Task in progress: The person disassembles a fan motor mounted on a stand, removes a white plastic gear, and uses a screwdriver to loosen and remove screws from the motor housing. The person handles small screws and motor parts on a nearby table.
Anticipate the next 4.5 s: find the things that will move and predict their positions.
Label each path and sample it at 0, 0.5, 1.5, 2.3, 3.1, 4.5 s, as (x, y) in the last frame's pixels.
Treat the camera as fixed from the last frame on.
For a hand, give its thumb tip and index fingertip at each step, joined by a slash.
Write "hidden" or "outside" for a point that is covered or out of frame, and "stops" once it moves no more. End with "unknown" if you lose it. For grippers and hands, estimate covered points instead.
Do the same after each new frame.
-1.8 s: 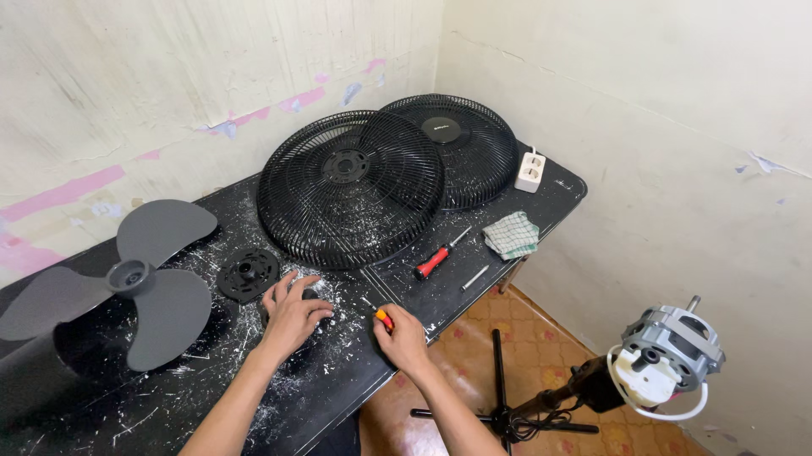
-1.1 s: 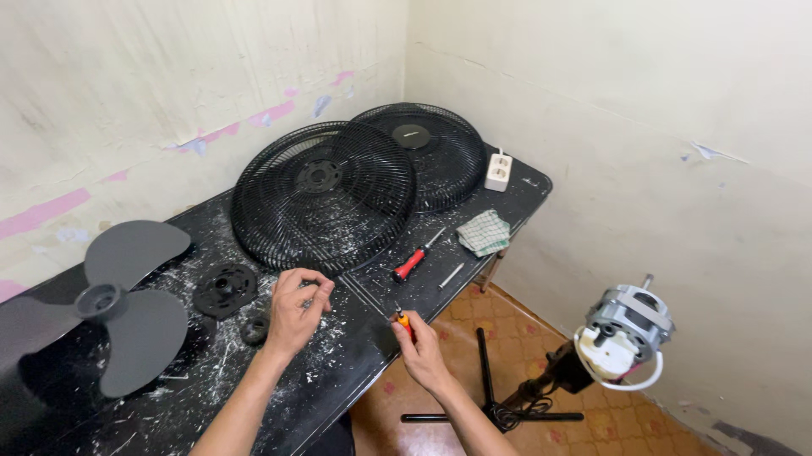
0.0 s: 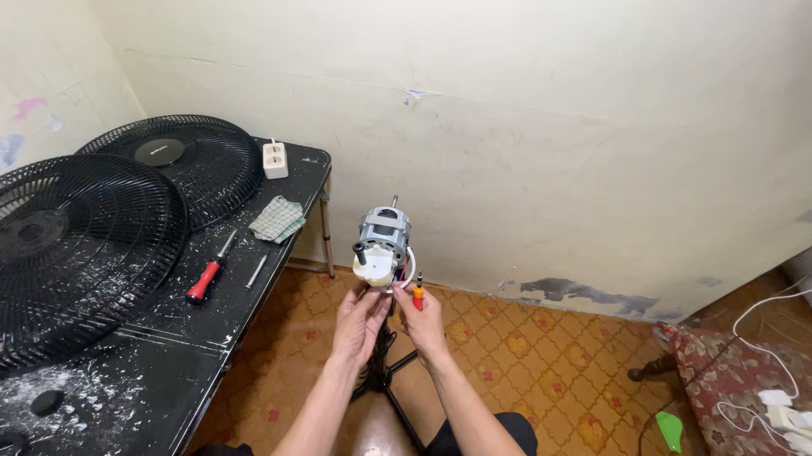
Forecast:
small orange and red screwdriver: (417, 295) (424, 290) (437, 270) (283, 276) (230, 269) (236, 266)
left hand: (374, 294)/(372, 278) (390, 303)/(389, 300) (381, 294)/(357, 276) (279, 294)/(271, 282) (233, 279)/(223, 275) (302, 277)/(279, 254)
right hand: (400, 291)/(393, 291) (410, 286)/(406, 286) (435, 274)/(421, 268) (378, 297)/(388, 267) (376, 297)/(382, 271) (412, 268)/(427, 226)

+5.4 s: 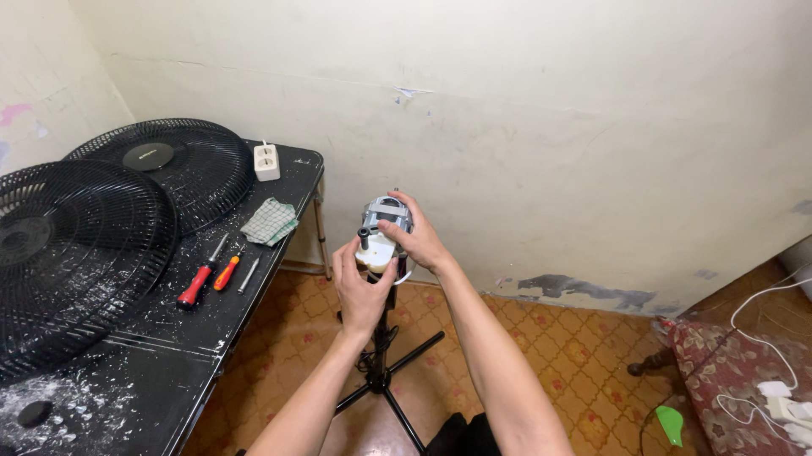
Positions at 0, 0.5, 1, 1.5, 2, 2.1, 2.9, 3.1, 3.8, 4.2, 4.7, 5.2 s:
white plastic gearbox with black knob: (374, 252) (376, 259) (381, 253) (386, 253) (385, 253) (387, 255) (351, 271) (337, 272) (297, 287) (312, 282) (319, 273) (317, 265)
silver fan motor on black stand: (386, 219) (385, 222) (396, 221) (396, 221) (399, 225) (395, 224) (374, 233) (375, 231) (379, 234) stops
left hand: (395, 262)/(360, 238) (396, 268)/(363, 246) (400, 265)/(375, 241) (401, 265)/(377, 243) (403, 264)/(377, 247) (405, 268)/(379, 246) (356, 282)/(345, 257) (336, 276)/(334, 256) (277, 277)/(309, 264) (290, 270)/(319, 264) (293, 270)/(318, 258) (294, 264)/(321, 250)
right hand: (381, 225)/(391, 194) (379, 227)/(390, 195) (422, 267)/(431, 256) (392, 274)/(398, 262) (391, 269)/(401, 258) (391, 273)/(398, 270) (383, 248)/(392, 209) (383, 244)/(395, 208) (388, 246)/(402, 212) (390, 249)/(407, 215) (393, 252)/(409, 216) (395, 263)/(407, 213)

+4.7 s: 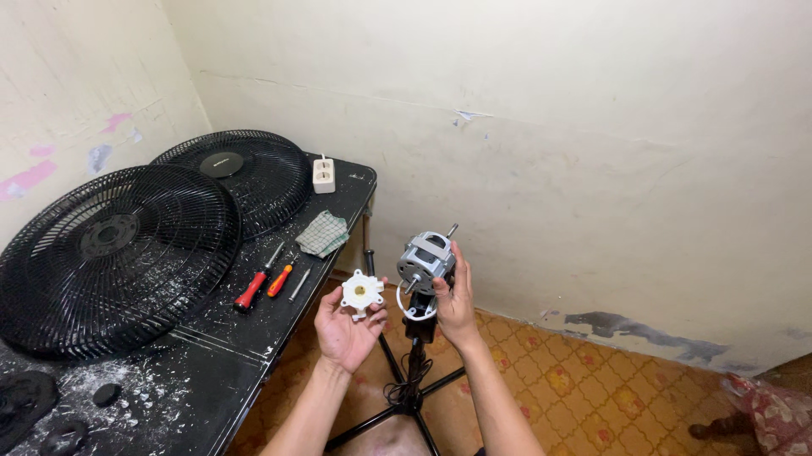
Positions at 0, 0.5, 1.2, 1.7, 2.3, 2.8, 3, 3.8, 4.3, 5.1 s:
white plastic gearbox with black knob: (362, 291) (360, 283) (342, 286) (293, 304) (252, 343) (226, 364) (211, 372) outside outside outside
left hand: (338, 286)/(362, 276) (339, 280)/(365, 268) (321, 287)/(340, 271) (274, 317)/(280, 293) (232, 372)/(249, 331) (241, 398)/(213, 358) (226, 404)/(198, 370) outside outside outside
right hand: (437, 278)/(456, 242) (437, 288)/(453, 238) (447, 275)/(462, 234) (328, 327)/(320, 287) (281, 344)/(267, 318) (256, 361)/(238, 335) (240, 368)/(223, 343) (220, 382)/(213, 374) stops

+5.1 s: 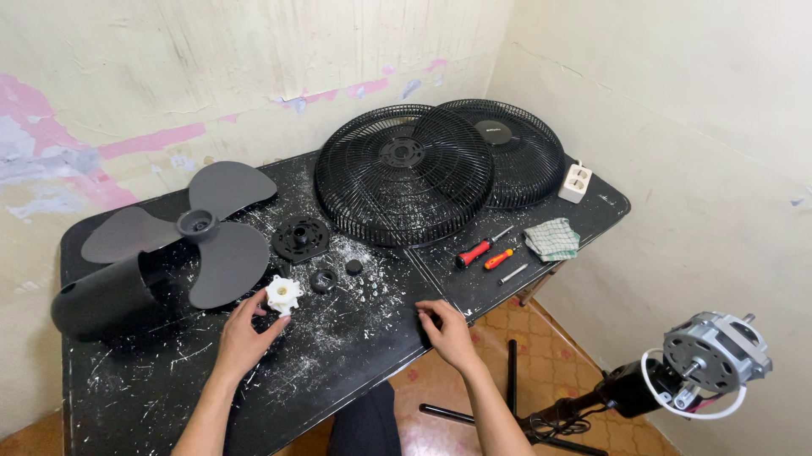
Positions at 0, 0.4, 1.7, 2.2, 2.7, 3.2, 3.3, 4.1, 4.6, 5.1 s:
silver fan motor on black stand: (716, 353) (716, 353) (707, 348) (728, 348) (726, 365) (742, 369) (744, 369) (739, 364) (727, 361) (724, 362)
left hand: (288, 321)/(263, 288) (279, 327)/(249, 290) (646, 414)/(641, 374) (669, 408)/(662, 375) (644, 416)/(660, 376) (721, 372)/(704, 321) (720, 371)/(701, 325) (715, 361)/(693, 323) (693, 350)/(689, 321) (689, 352)/(688, 322)
right hand: (422, 315)/(420, 306) (428, 312)/(424, 303) (680, 378)/(730, 334) (707, 382)/(741, 327) (709, 394)/(742, 346) (713, 388)/(714, 351) (716, 391)/(716, 353) (675, 426)/(672, 429) (701, 432)/(712, 418) (667, 417)/(653, 393)

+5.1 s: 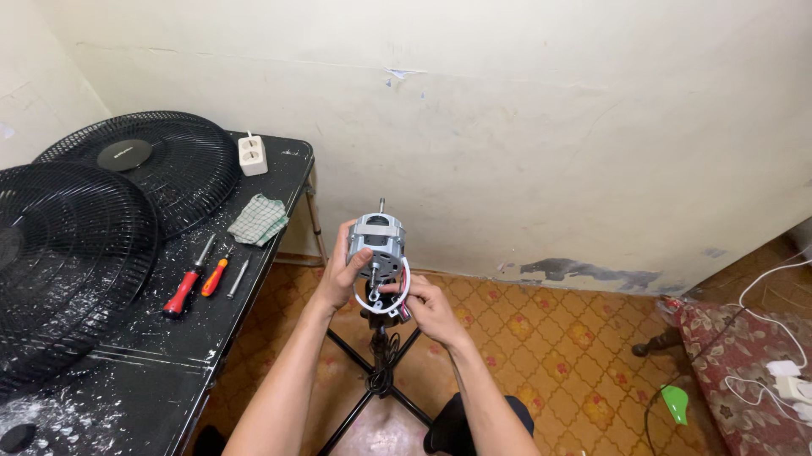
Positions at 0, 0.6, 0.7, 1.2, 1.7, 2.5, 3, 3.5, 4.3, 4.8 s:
small orange and red screwdriver: (217, 275) (217, 275) (217, 275) (217, 275) (217, 275) (217, 275) (217, 275) (214, 275) (198, 276) (335, 256)
left hand: (368, 249)/(366, 222) (363, 249)/(363, 224) (362, 250)/(362, 224) (360, 250)/(358, 223) (357, 252)/(354, 223) (273, 284)/(274, 279) (210, 292)/(197, 280) (221, 293)/(202, 287) (201, 296)/(190, 289) (331, 283)/(320, 266)
right hand: (405, 296)/(386, 289) (396, 309)/(386, 292) (403, 296)/(399, 282) (405, 280)/(416, 242) (380, 258)/(377, 231) (389, 245)/(387, 223) (410, 245)/(388, 227) (407, 248)/(389, 229) (412, 250)/(389, 227) (407, 255)/(387, 243)

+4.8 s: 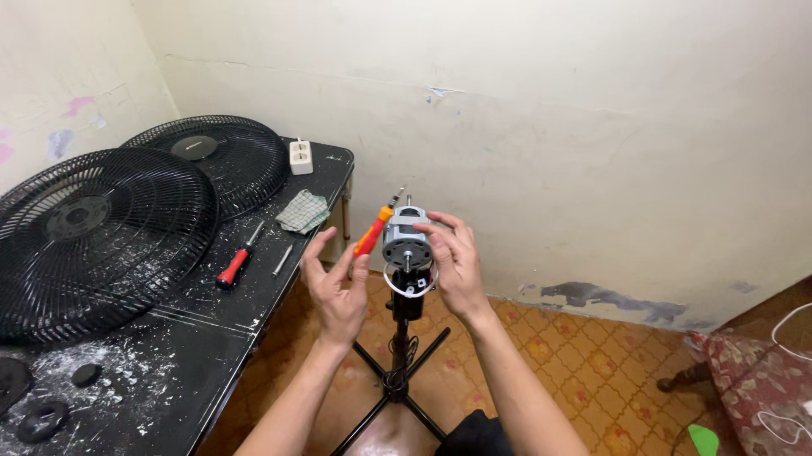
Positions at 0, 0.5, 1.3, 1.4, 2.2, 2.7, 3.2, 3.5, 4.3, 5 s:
small orange and red screwdriver: (376, 228) (469, 239) (472, 252) (475, 246) (500, 268) (500, 247) (475, 211) (491, 203) (497, 234) (506, 253)
silver fan motor on black stand: (409, 238) (412, 239) (418, 240) (418, 240) (421, 242) (415, 246) (425, 258) (431, 260) (450, 258) (460, 262)
left hand: (366, 259)/(357, 245) (388, 304)/(367, 283) (436, 296)/(421, 277) (439, 295)/(424, 277) (447, 287)/(432, 275) (446, 290)/(435, 275) (450, 300)/(443, 287) (456, 302)/(451, 286) (472, 304)/(464, 283) (479, 314)/(476, 297)
right hand: (436, 235)/(418, 227) (469, 234)/(451, 245) (472, 249)/(449, 253) (475, 243)/(450, 244) (496, 268)/(477, 272) (494, 249)/(482, 252) (470, 224)/(456, 223) (487, 215)/(469, 214) (493, 239)/(475, 225) (502, 253)/(490, 233)

